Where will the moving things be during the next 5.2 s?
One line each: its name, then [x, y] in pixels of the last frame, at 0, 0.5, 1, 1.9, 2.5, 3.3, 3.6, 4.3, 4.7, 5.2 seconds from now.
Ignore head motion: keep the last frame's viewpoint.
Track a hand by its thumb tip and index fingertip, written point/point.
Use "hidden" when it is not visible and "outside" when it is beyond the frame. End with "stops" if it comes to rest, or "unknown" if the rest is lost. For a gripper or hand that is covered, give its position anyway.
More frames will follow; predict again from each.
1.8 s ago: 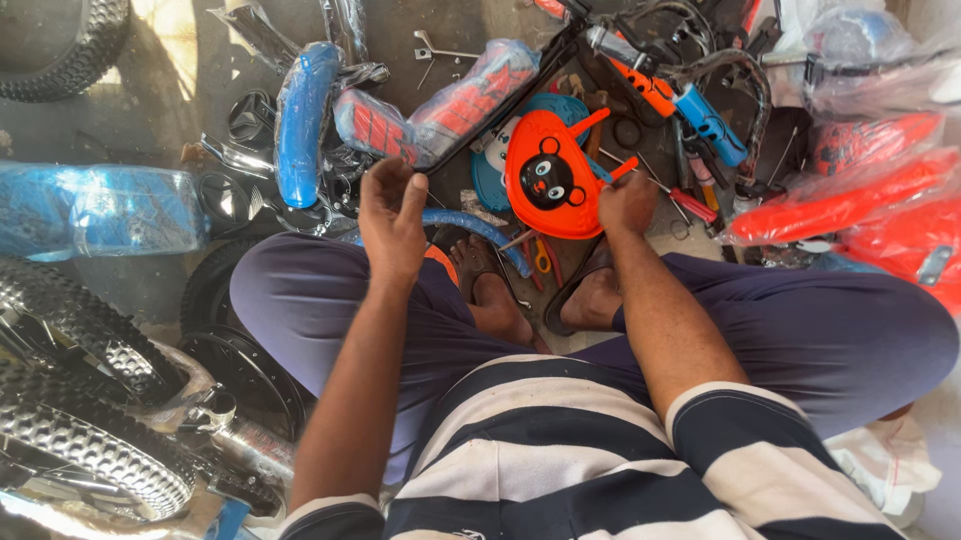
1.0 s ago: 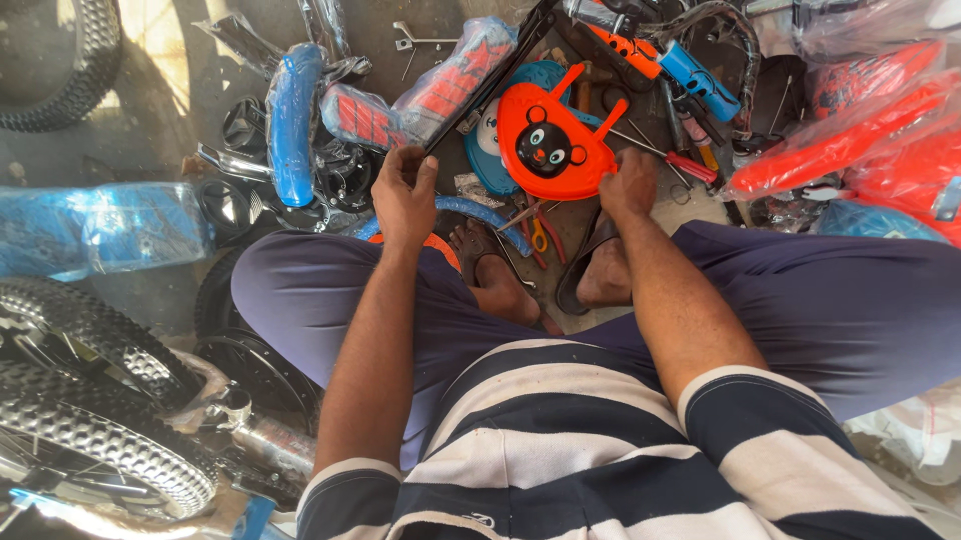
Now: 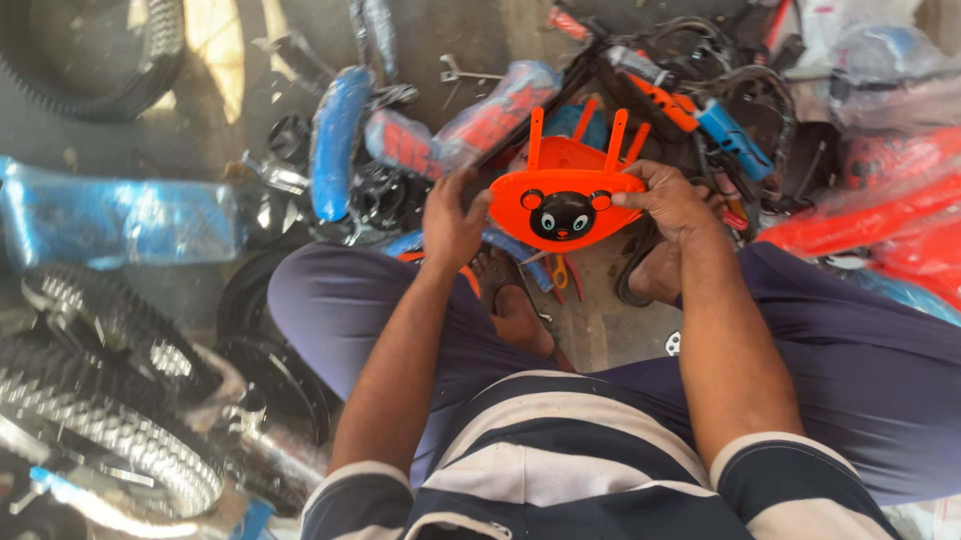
orange backrest with black bear face: [565, 210] [520, 235] [541, 225] [484, 167] [474, 150] [495, 138] stops
black bike rack with plastic-wrapped red seat: [493, 120] [493, 120] [493, 120] [474, 135] [467, 127] [466, 117] stops
left hand: [487, 190]/[471, 169] [474, 203]/[478, 202] [455, 215]/[453, 202] [445, 192]/[443, 171] [423, 188]/[399, 179] [407, 185]/[362, 163] [397, 160]/[373, 154] [430, 164]/[422, 161] [485, 223]/[488, 216] [490, 214]/[495, 209]
right hand: [616, 200]/[616, 181] [577, 195]/[573, 176] [600, 161]/[595, 148] [560, 111]/[556, 106] [536, 90]/[536, 94] [565, 233]/[566, 213] [485, 223]/[477, 212] [507, 218]/[506, 199] [507, 238]/[503, 195] [511, 238]/[499, 195]

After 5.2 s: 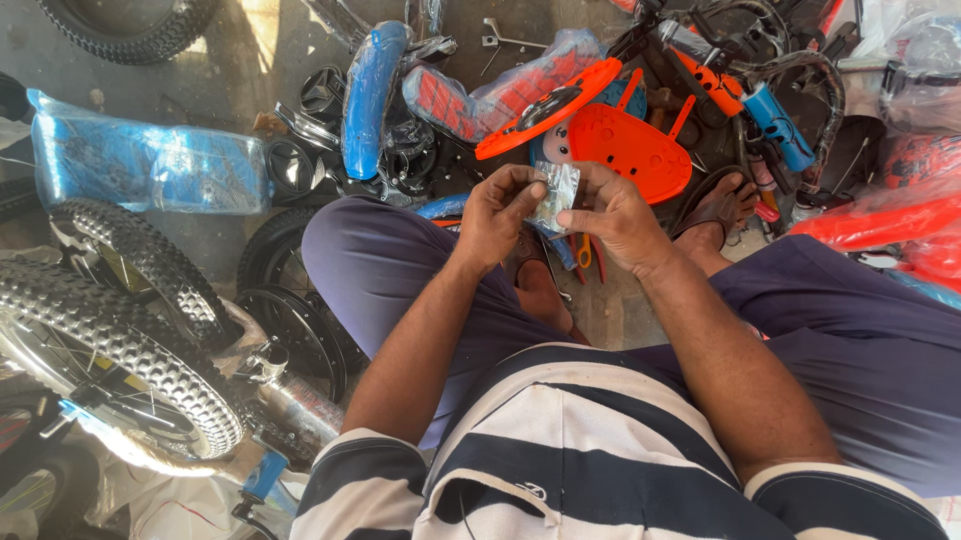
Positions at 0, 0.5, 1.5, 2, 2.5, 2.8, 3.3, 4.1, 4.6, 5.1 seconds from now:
small clear packet of screws: [554, 195] [548, 193] [548, 189] [531, 183] [521, 175] [513, 169] [547, 209] [545, 198] [543, 184] [544, 194]
yellow-handled scissors: [583, 251] [583, 251] [583, 251] [583, 251] [568, 237] [568, 221] [567, 178] [546, 198] [596, 234] [580, 231]
left hand: [541, 187]/[545, 184] [540, 183]/[542, 178] [537, 178]/[549, 175] [524, 175]/[528, 174] [515, 170]/[522, 162] [506, 169]/[513, 168] [550, 207]/[573, 182] [537, 185]/[554, 168] [541, 190]/[535, 170] [549, 207]/[533, 181]
right hand: [563, 214]/[554, 168] [565, 202]/[557, 180] [560, 193]/[558, 180] [579, 182]/[583, 183] [575, 245]/[598, 199] [587, 226]/[606, 204] [581, 188]/[577, 187] [554, 238]/[538, 217] [585, 286]/[611, 223] [586, 274]/[593, 236]

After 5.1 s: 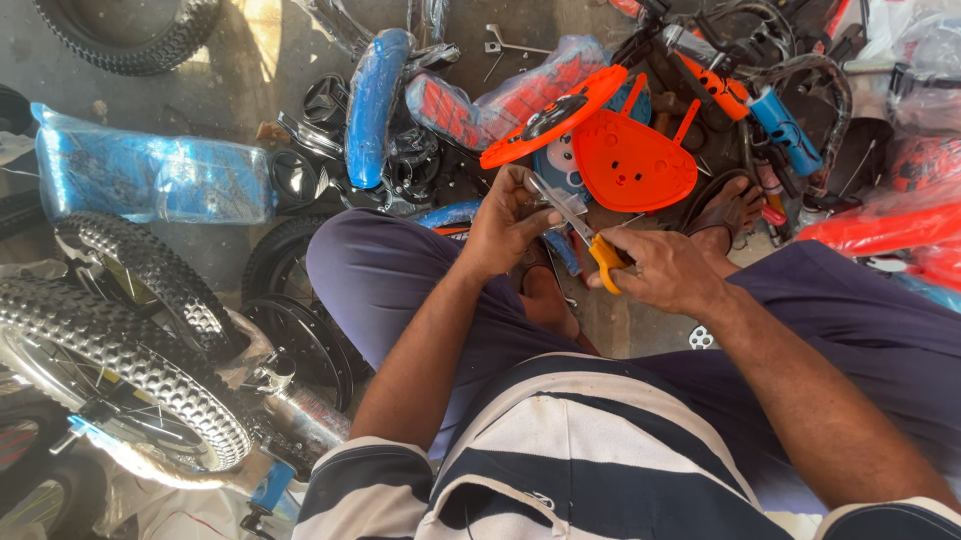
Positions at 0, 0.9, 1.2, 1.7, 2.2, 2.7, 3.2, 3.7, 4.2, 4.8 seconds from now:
orange backrest with black bear face: [554, 117] [554, 117] [554, 117] [554, 117] [554, 117] [554, 117] [554, 117] [554, 117] [554, 117] [526, 123]
small clear packet of screws: [551, 201] [550, 213] [548, 235] [541, 207] [549, 196] [550, 194] hidden hidden hidden hidden
yellow-handled scissors: [587, 237] [598, 271] stops
left hand: [556, 214]/[540, 188] [544, 199]/[545, 198] [555, 216]/[553, 215] [545, 222]/[547, 177] [546, 212]/[545, 164] [540, 208]/[547, 174] [460, 212]/[476, 188] [495, 217]/[486, 189] [472, 110]/[465, 105] [482, 158]/[465, 154]
right hand: [594, 280]/[601, 242] [585, 212]/[576, 196] [625, 155]/[623, 155] [558, 194]/[539, 192] [570, 185]/[556, 185] [596, 173]/[558, 189] [635, 248]/[632, 240] [630, 239]/[640, 228] [642, 212]/[649, 207] [540, 175]/[543, 166]

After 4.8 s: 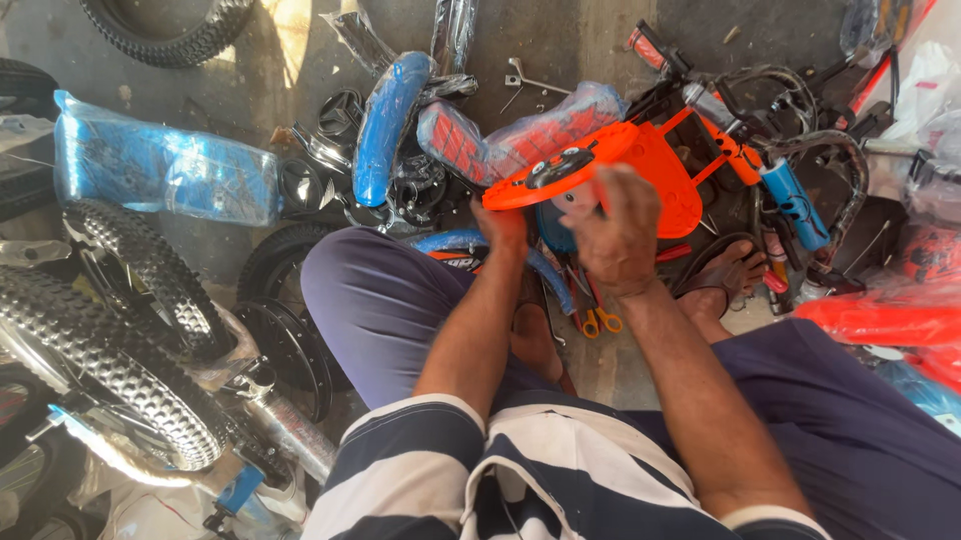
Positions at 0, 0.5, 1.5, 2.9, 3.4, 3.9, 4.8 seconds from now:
orange backrest with black bear face: [562, 166] [560, 159] [562, 166] [570, 105] [565, 108] [561, 114] [567, 121]
black bike rack with plastic-wrapped red seat: [541, 137] [529, 143] [507, 216] [519, 207] stops
left hand: [508, 188]/[492, 181] [537, 188]/[530, 176] [535, 226]/[531, 216] [529, 160]/[505, 107] [530, 165]/[505, 108] [516, 154]/[504, 121] [520, 148]/[504, 133]
right hand: [571, 222]/[575, 213] [524, 192]/[531, 175] [553, 141]/[557, 124] [548, 163]/[545, 154] [539, 160]/[540, 152] [541, 168]/[543, 155] [534, 168]/[540, 167]

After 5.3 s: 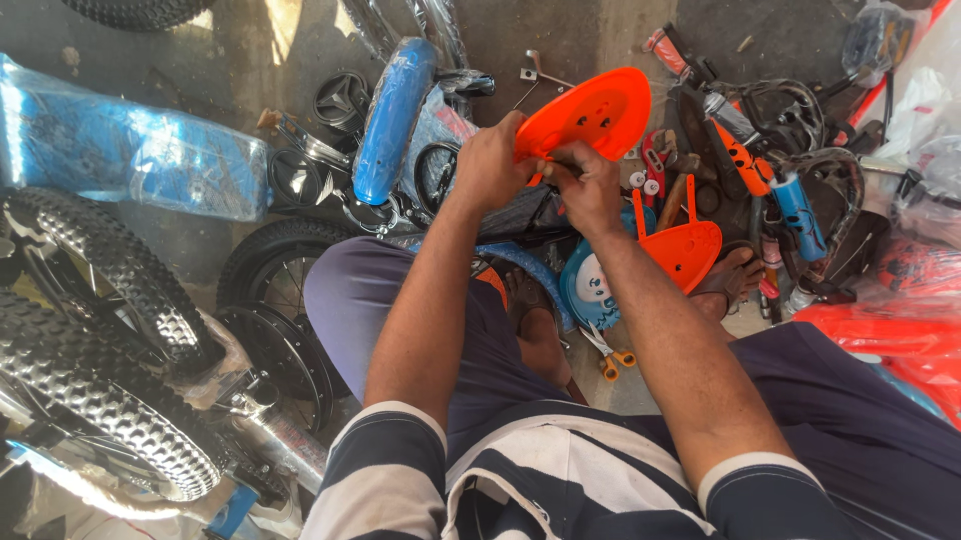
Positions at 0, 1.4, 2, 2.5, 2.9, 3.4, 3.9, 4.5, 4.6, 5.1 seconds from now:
orange backrest with black bear face: [586, 120] [592, 107] [568, 136] [571, 134] [569, 130] [578, 108] [567, 107] [573, 116] stops
plain orange bear backrest: [682, 255] [682, 255] [682, 255] [682, 255] [698, 249] [710, 244] stops
left hand: [541, 165]/[521, 124] [548, 133]/[523, 108] [546, 128]/[516, 115] [544, 134]/[522, 104] [538, 132]/[523, 107] [534, 139]/[513, 111] [524, 142]/[501, 115] [532, 146]/[508, 127] stops
right hand: [543, 164]/[548, 158] [552, 147]/[560, 158] [607, 329]/[606, 328] [602, 322]/[600, 326] [627, 321]/[624, 320] [616, 327]/[621, 318] [766, 217]/[769, 219] [729, 271]/[746, 269] [733, 269]/[748, 265] [728, 273]/[733, 263]

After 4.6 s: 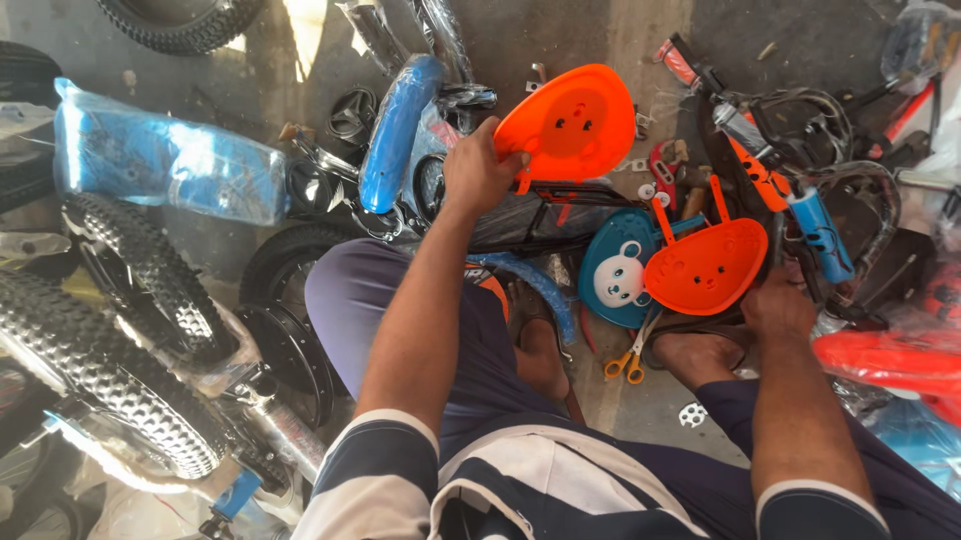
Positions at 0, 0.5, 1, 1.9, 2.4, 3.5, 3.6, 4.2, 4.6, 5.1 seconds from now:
orange backrest with black bear face: [568, 127] [562, 124] [560, 127] [580, 114] [558, 138] [586, 103] [586, 104] [588, 117] [586, 114] [580, 119]
teal backrest with white bear face: [619, 272] [619, 272] [619, 272] [619, 272] [619, 272] [654, 241] [675, 230] [694, 237] [687, 262] [687, 262]
red-handled screwdriver: hidden hidden hidden [854, 263] [783, 238] [763, 248] stops
left hand: [525, 154]/[500, 136] [521, 155]/[498, 136] [519, 154]/[496, 135] [540, 137]/[519, 115] [534, 141]/[515, 111] [539, 137]/[516, 117] [540, 138]/[517, 118] [545, 141]/[525, 118] [539, 145]/[517, 113] [539, 151]/[515, 124]
right hand: [754, 282]/[771, 278] [748, 286]/[755, 276] [767, 281]/[772, 265] [840, 289]/[869, 264] [758, 260]/[791, 233] [580, 273]/[589, 251] [604, 276]/[615, 253] [648, 271]/[661, 271] [616, 276]/[632, 276] [618, 289]/[629, 285]

